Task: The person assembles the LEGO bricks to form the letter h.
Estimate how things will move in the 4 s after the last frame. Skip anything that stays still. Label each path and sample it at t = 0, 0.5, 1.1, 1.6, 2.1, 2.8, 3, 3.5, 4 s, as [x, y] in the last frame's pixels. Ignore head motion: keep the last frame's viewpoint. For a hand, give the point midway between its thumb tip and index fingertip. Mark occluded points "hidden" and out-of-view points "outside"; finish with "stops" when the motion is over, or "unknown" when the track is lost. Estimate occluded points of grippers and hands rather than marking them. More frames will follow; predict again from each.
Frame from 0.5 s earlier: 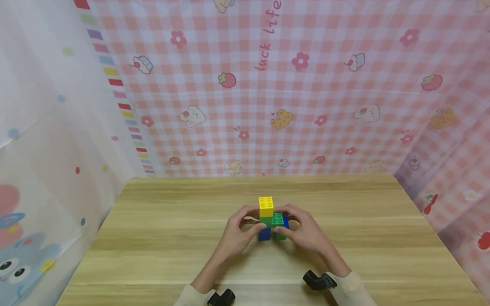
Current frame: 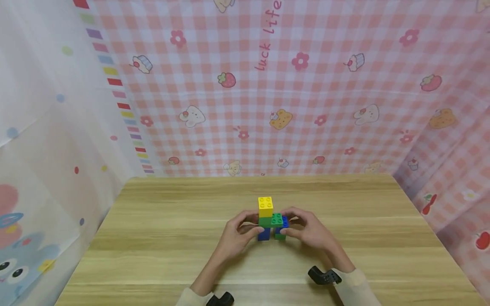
h-shaped LEGO brick assembly: [269, 220] [266, 219] [263, 216] [261, 215] [259, 213] [256, 215] stops
left hand: [260, 217] [257, 214] [253, 213] [252, 213] [250, 212] [248, 217] stops

